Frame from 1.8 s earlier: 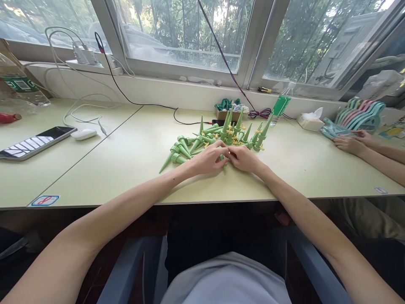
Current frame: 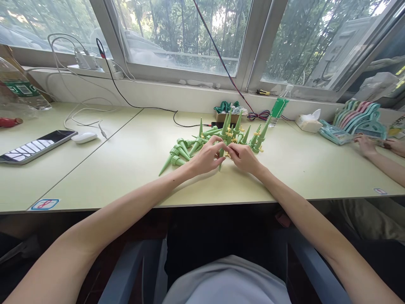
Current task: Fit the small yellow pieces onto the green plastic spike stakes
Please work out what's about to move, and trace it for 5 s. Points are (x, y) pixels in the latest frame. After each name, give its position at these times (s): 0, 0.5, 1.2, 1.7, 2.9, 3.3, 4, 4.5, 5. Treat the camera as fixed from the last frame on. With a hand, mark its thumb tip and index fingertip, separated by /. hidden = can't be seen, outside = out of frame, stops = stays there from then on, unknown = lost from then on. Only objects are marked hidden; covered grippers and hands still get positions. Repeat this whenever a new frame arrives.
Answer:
right hand: (226, 148)/(230, 157) (224, 151)/(225, 152) (224, 152)/(224, 149) (224, 152)/(225, 150) (224, 154)/(224, 152) (223, 155)/(223, 153) (226, 151)/(234, 161) (227, 148)/(233, 158) (226, 150)/(234, 161)

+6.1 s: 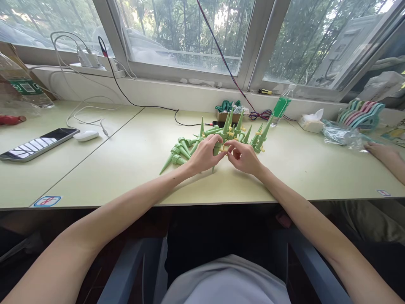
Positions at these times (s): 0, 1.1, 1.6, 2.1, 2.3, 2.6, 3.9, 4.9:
left hand: (226, 151)/(223, 145) (222, 151)/(224, 146) (225, 156)/(227, 147) (225, 158)/(228, 148) (225, 159)/(229, 148) (224, 159)/(229, 149) (223, 160)/(228, 154) (223, 161)/(228, 156)
right hand: (229, 154)/(224, 148) (224, 153)/(227, 154) (226, 152)/(231, 159) (224, 154)/(232, 162) stops

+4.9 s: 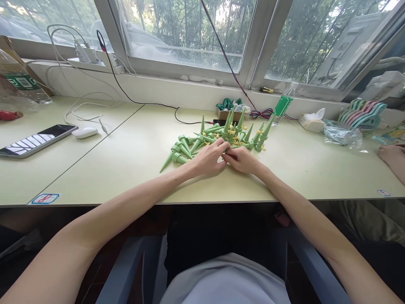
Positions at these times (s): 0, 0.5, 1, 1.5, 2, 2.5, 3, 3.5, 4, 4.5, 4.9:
left hand: (224, 160)/(228, 154) (224, 160)/(229, 155) (224, 160)/(229, 155) (226, 158)/(230, 152) (229, 156)/(232, 150) (227, 156)/(232, 149) (228, 155)/(233, 148) (226, 154)/(231, 144) stops
right hand: (224, 156)/(232, 163) (223, 156)/(231, 163) (224, 157)/(232, 164) (223, 153)/(231, 164) (225, 150)/(226, 161) (224, 152)/(225, 161) (225, 151)/(226, 160) (225, 148)/(227, 156) (222, 153)/(225, 153) (222, 156)/(226, 153) (222, 157)/(226, 155)

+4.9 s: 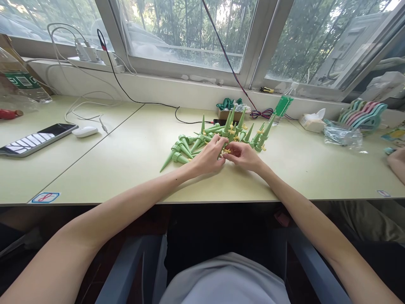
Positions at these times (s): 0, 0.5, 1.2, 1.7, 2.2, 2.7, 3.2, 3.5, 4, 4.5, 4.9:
left hand: (223, 157)/(229, 146) (223, 157)/(229, 147) (222, 158)/(229, 151) stops

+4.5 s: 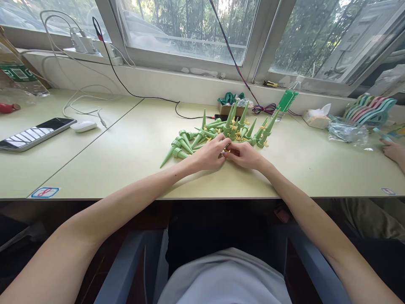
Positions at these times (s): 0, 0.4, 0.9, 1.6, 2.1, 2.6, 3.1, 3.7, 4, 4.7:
left hand: (224, 155)/(230, 150) (224, 155)/(230, 151) (224, 155)/(229, 151) (223, 155)/(229, 152) (223, 155)/(228, 151) (223, 153)/(229, 148) (223, 153)/(229, 145) (223, 154)/(229, 142) (223, 151)/(230, 139) (227, 151)/(233, 141)
right hand: (224, 154)/(229, 157) (224, 154)/(229, 157) (224, 154)/(229, 157) (225, 154)/(228, 157) (225, 154)/(228, 157) (224, 152)/(228, 157) (224, 152)/(227, 154) (223, 152)/(225, 149) (224, 149)/(226, 148) (231, 141)/(238, 153)

